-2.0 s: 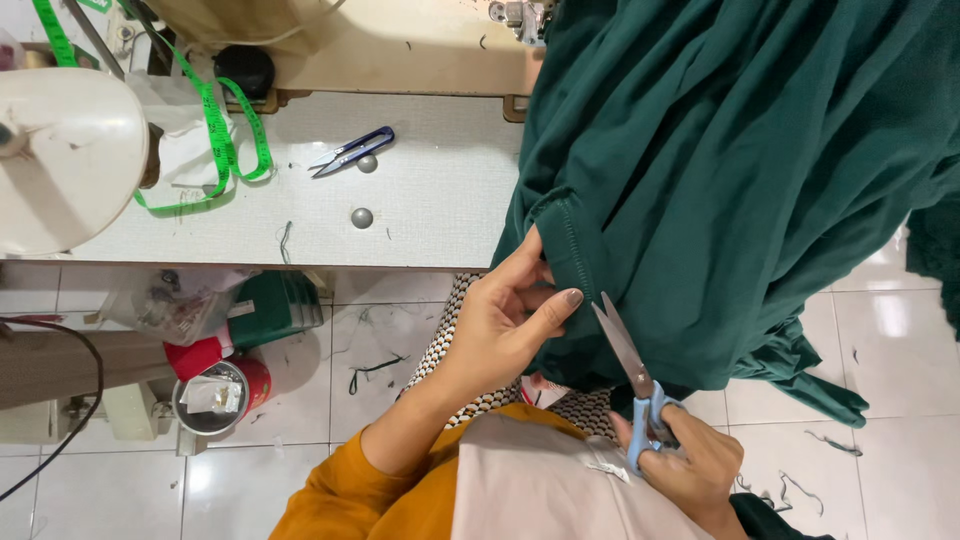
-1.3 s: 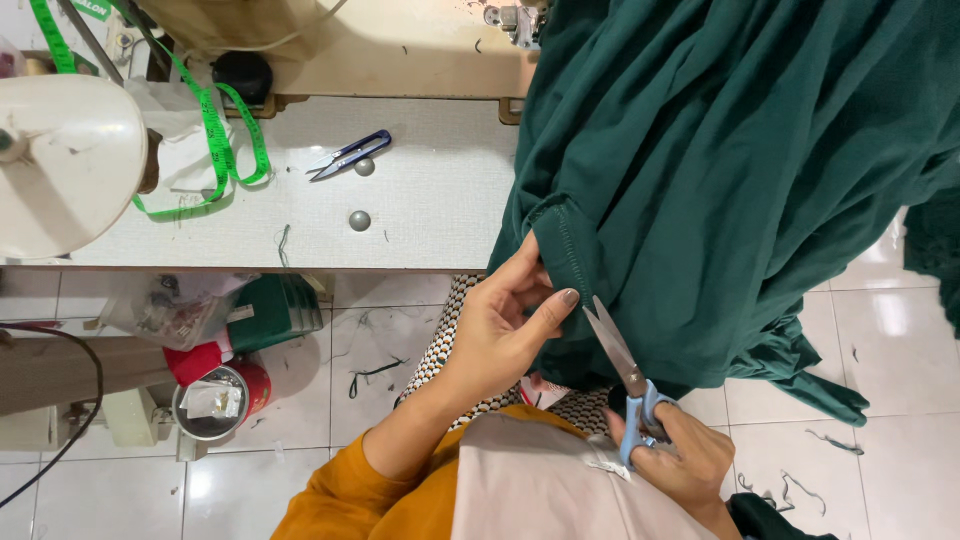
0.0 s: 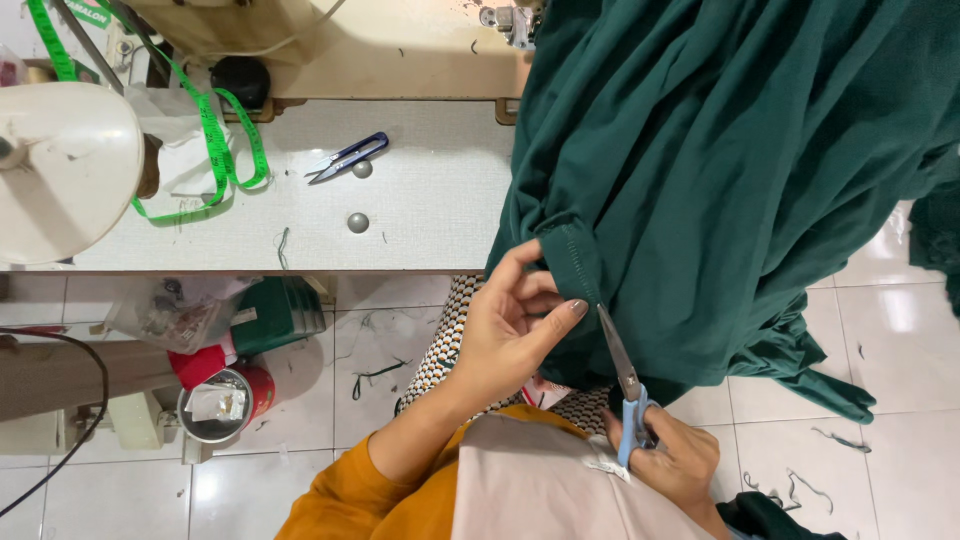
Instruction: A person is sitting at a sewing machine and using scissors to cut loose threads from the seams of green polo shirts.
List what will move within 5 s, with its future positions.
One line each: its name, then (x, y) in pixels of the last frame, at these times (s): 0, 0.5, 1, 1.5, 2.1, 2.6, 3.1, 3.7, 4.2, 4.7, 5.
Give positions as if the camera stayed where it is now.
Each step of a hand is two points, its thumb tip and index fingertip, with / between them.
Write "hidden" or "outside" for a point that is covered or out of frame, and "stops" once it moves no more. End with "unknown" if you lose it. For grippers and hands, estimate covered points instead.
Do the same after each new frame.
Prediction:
large scissors with light blue handles: (627, 384) (626, 386) (622, 379) (622, 381) (618, 377) (617, 381) (613, 373) stops
left hand: (579, 316)/(556, 254) (582, 322)/(593, 307) (582, 329)/(592, 312) (582, 328)/(592, 316) (581, 334)/(594, 314) (578, 332)/(589, 312) (582, 331)/(562, 351) (584, 334)/(548, 355) (586, 334)/(545, 356) (587, 341)/(540, 363) (579, 338)/(588, 324)
right hand: (609, 421)/(642, 438) (593, 430)/(642, 446) (588, 427)/(642, 446) (599, 420)/(638, 441) (586, 422)/(634, 437) (583, 428)/(634, 443) (586, 421)/(633, 433) (578, 421)/(631, 438) (588, 410)/(624, 427) (587, 408)/(629, 434) (584, 418)/(628, 435)

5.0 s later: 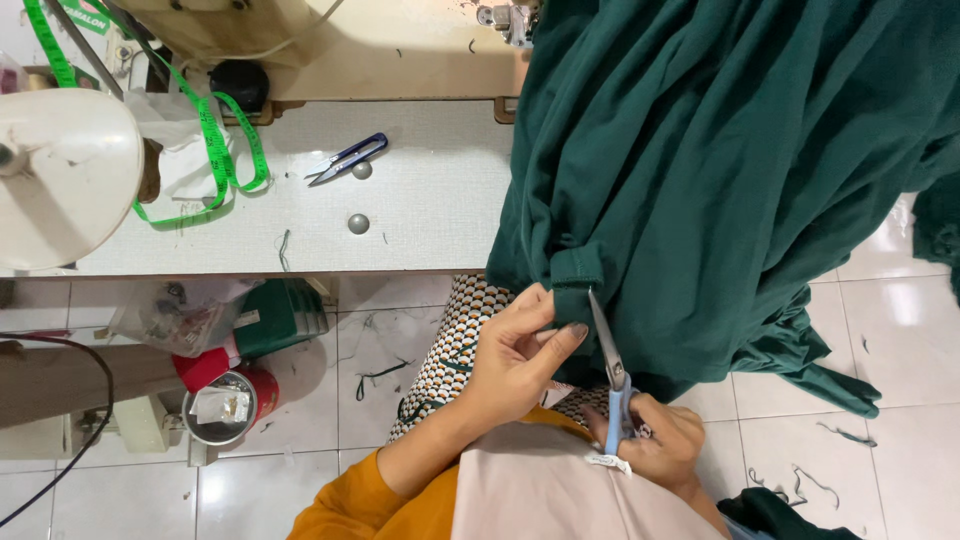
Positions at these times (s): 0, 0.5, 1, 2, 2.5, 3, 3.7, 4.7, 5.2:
large scissors with light blue handles: (615, 372) (762, 350) (611, 354) (894, 347) outside outside outside (837, 138) outside
dark green polo shirt: (698, 177) (693, 183) (722, 158) (734, 158) (726, 186) (839, 190) (688, 155) (661, 177) (691, 201)
left hand: (582, 337)/(591, 323) (579, 341)/(591, 326) (504, 316)/(502, 322) (331, 322)/(323, 287) (628, 294)/(660, 288) (487, 233)/(528, 207) (466, 201)/(463, 167) (413, 255)/(448, 233) (391, 279)/(433, 244)
right hand: (588, 417)/(632, 433) (615, 388)/(658, 372) (584, 394)/(635, 401) (731, 357)/(768, 377) (866, 389)/(920, 393) outside (842, 194)/(898, 193) (747, 209)/(811, 223) (851, 372)/(869, 385)

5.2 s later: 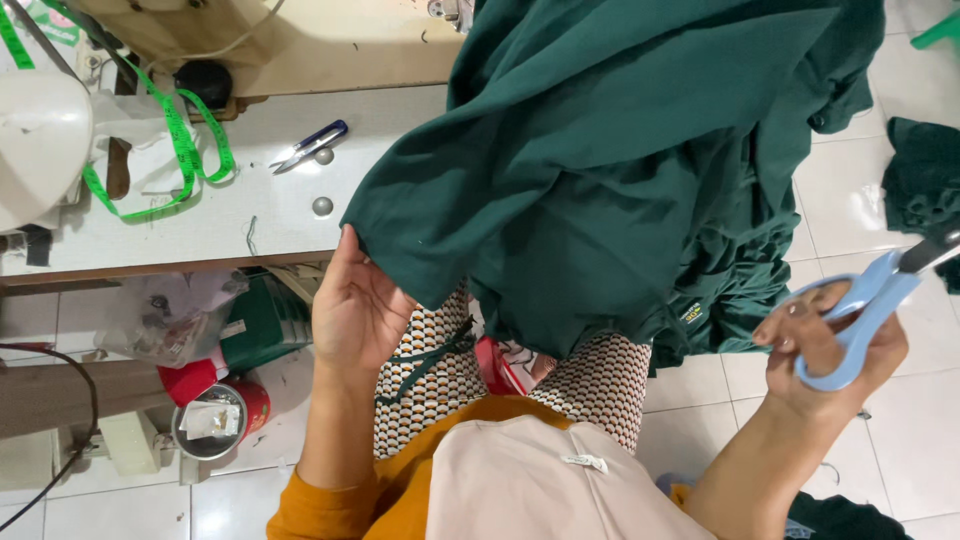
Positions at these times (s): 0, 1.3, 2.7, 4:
large scissors with light blue handles: (905, 264) (698, 197) (728, 125) (764, 194)
dark green polo shirt: (622, 150) (637, 95) (624, 108) (638, 118)
left hand: (346, 242)/(387, 211) (560, 269)/(568, 253) (544, 273)/(580, 224) (549, 302)/(568, 273)
right hand: (787, 300)/(803, 310) (578, 295)/(617, 271) (610, 249)/(649, 221) (667, 323)/(677, 284)

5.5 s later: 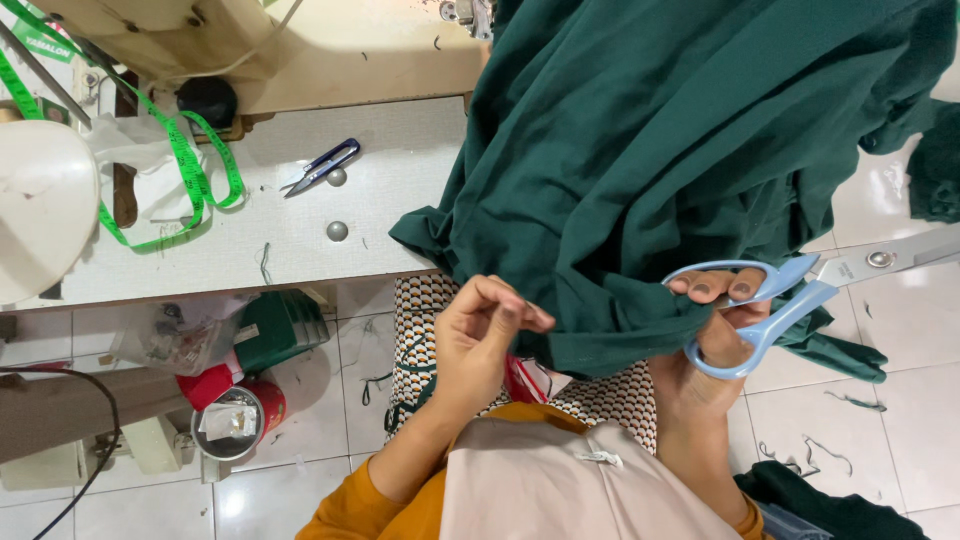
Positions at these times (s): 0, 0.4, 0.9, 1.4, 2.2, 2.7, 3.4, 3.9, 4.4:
large scissors with light blue handles: (852, 266) (844, 245) (692, 220) (751, 264) (731, 377) (746, 382) (739, 380) (698, 387) (675, 384)
dark green polo shirt: (660, 158) (662, 154) (669, 139) (670, 139) (669, 128) (680, 135) stops
left hand: (511, 306)/(522, 322) (544, 359)/(547, 303) (514, 335)/(582, 243) (597, 297)/(583, 221) (609, 323)/(611, 277) (620, 334)/(618, 294) (622, 336)/(617, 298) (617, 323)/(605, 241) (615, 319)/(619, 304)
right hand: (698, 316)/(743, 302) (687, 308)/(732, 296) (617, 333)/(647, 308) (618, 338)/(658, 327) (731, 442)/(780, 441) (785, 459)/(850, 464) (770, 444)/(801, 437) (695, 421)/(734, 439) (666, 414)/(699, 434)

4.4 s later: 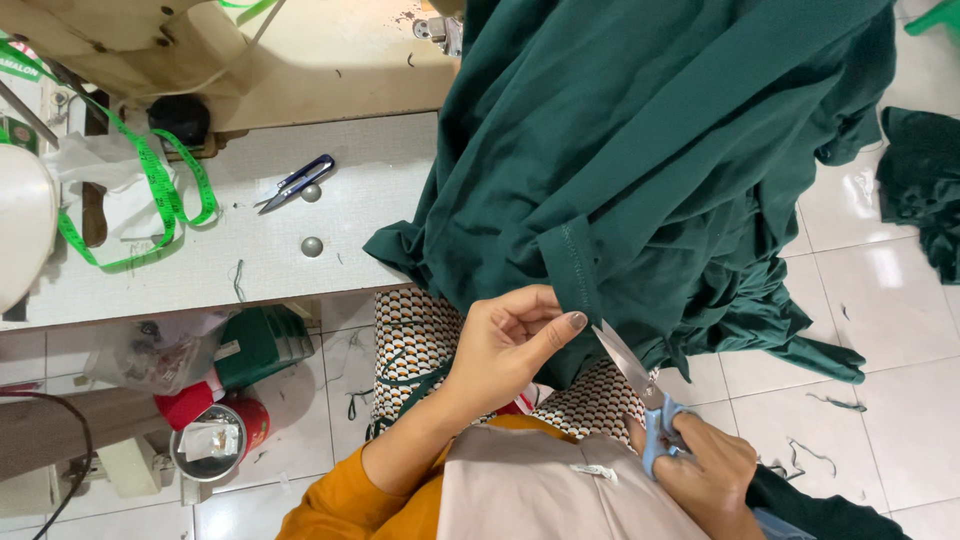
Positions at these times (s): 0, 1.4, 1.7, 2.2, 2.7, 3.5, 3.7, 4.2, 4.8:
large scissors with light blue handles: (648, 391) (630, 388) (631, 386) (632, 385) (627, 386) stops
left hand: (581, 329)/(586, 314) (583, 335)/(575, 344) (584, 342)/(589, 339) (587, 343)/(595, 337) (583, 341)/(592, 326) (594, 344)/(600, 332) (586, 336)/(595, 319) stops
right hand: (639, 421)/(672, 440) (608, 419)/(645, 436) (605, 414)/(642, 433) (613, 412)/(646, 429) (601, 419)/(634, 425) (608, 405)/(637, 418) (601, 408)/(633, 421) (585, 416)/(624, 407) (586, 420)/(624, 399)

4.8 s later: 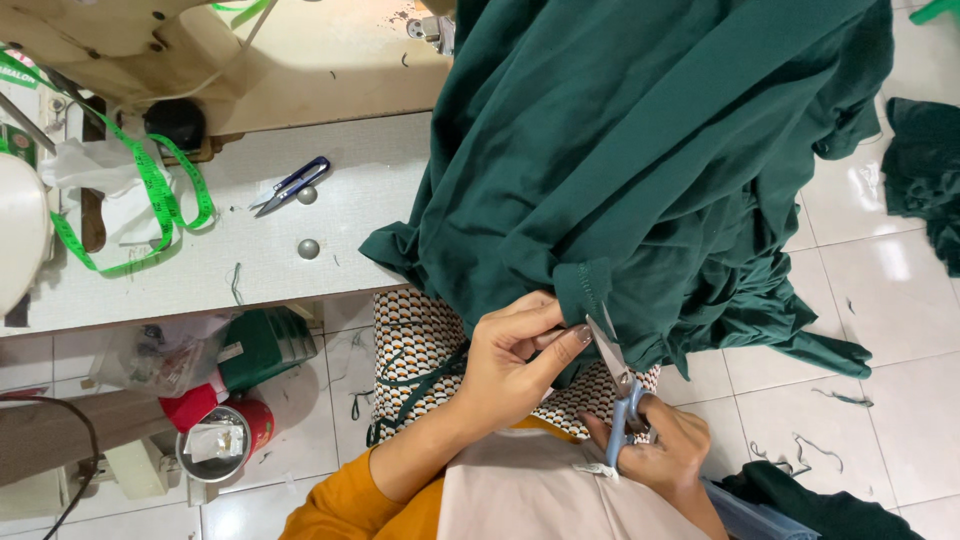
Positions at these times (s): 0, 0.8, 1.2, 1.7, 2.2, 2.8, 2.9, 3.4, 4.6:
large scissors with light blue handles: (622, 380) (622, 379) (623, 374) (617, 378) (621, 376) (617, 390) (617, 394) (675, 297) (737, 290)
dark green polo shirt: (630, 158) (633, 157) (633, 157) (632, 158) (631, 157) (634, 158) (634, 158) (625, 182) (627, 180)
left hand: (588, 341)/(597, 322) (591, 341)/(599, 318) (590, 343)/(589, 341) (585, 337)/(551, 361) (588, 341)/(560, 360) (569, 335)/(582, 329) (552, 337)/(564, 340) (571, 417)/(545, 427) (597, 449)/(628, 430)
right hand: (586, 420)/(624, 399) (582, 417)/(627, 413) (593, 407)/(626, 415) (576, 422)/(624, 422) (585, 411)/(625, 425) (590, 431)/(622, 416) (594, 452)/(626, 410) (590, 368)/(617, 346) (706, 355)/(677, 341)

